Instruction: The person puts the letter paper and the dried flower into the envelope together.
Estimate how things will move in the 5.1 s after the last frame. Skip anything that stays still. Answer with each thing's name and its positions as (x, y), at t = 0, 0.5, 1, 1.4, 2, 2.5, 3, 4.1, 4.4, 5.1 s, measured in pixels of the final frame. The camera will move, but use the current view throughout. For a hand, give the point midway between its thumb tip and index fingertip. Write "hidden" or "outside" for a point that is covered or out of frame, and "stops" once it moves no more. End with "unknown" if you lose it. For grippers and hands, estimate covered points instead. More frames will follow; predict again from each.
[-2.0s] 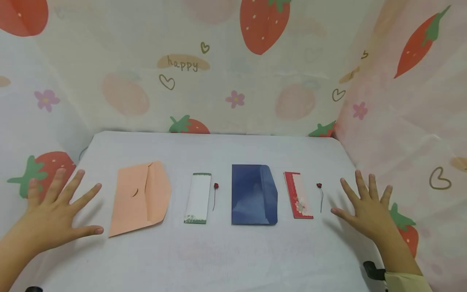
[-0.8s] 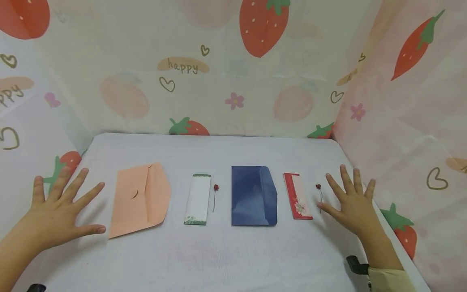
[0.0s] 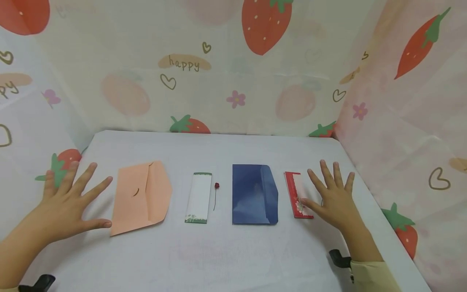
left hand: (117, 197) (119, 196) (122, 196) (126, 196) (132, 196) (138, 196) (143, 196) (151, 199) (152, 201) (154, 204)
right hand: (297, 184) (285, 182) (271, 180) (258, 179) (232, 182) (210, 185) (189, 188) (164, 192) (162, 196) (167, 203)

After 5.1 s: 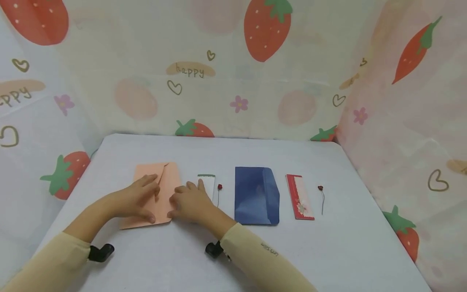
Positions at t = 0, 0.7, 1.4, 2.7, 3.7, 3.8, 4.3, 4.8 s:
left hand: (159, 204) (162, 196) (162, 195) (165, 196) stops
right hand: (172, 203) (177, 202) (178, 199) (208, 203) (207, 202) (207, 202) (207, 195) (209, 192)

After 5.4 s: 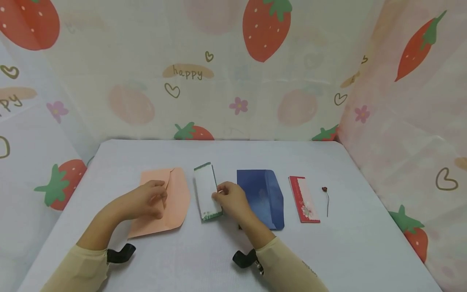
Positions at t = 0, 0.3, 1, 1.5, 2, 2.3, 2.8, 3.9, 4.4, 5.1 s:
peach envelope: (160, 202) (161, 201) (173, 205) (174, 206) (178, 208) (182, 208) (186, 210) stops
white letter paper with green edges: (207, 192) (208, 192) (202, 202) (202, 203) (204, 199) (202, 199) (201, 198) (198, 200) (198, 203) (197, 205)
left hand: (166, 205) (167, 205) (178, 207) (179, 208) (184, 210) (188, 208) (191, 210) stops
right hand: (213, 190) (216, 185) (209, 194) (211, 199) (211, 196) (210, 197) (209, 195) (203, 194) (201, 196) (199, 199)

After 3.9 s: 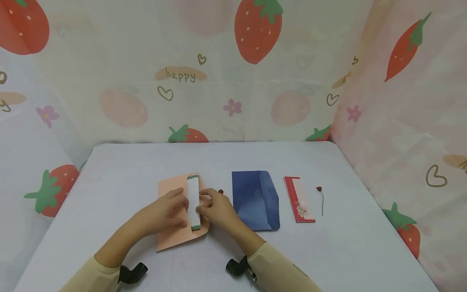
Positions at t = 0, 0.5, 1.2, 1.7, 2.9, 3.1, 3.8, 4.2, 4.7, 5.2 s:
right hand: (198, 196) (196, 199) (194, 201) (192, 203) (190, 204) (190, 203) (196, 201) (204, 196) (213, 193) (217, 196)

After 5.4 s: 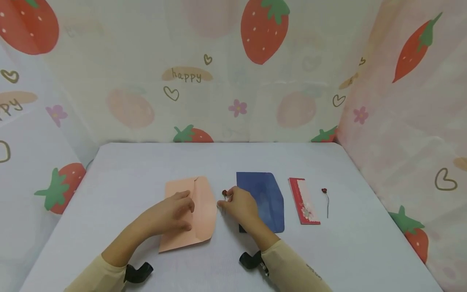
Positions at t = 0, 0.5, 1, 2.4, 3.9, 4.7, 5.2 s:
peach envelope: (187, 213) (186, 213) (187, 212) (190, 214) (196, 214) stops
dried red flower: (224, 200) (224, 200) (224, 197) (210, 192) (202, 200) hidden hidden
right hand: (221, 196) (224, 198) (222, 194) (207, 189) (200, 198) (198, 204) (198, 203)

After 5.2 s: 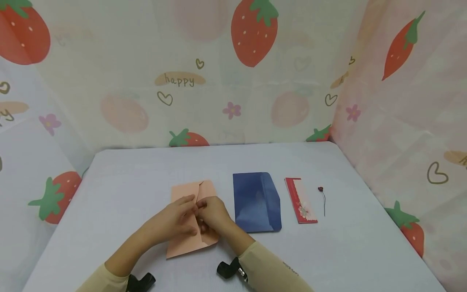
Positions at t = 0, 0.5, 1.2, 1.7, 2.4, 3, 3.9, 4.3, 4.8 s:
peach envelope: (193, 218) (193, 218) (193, 218) (193, 218) (191, 218) (185, 215) stops
right hand: (195, 207) (194, 208) (195, 211) (197, 211) (200, 211) (211, 205) (250, 197) (266, 194) (269, 198)

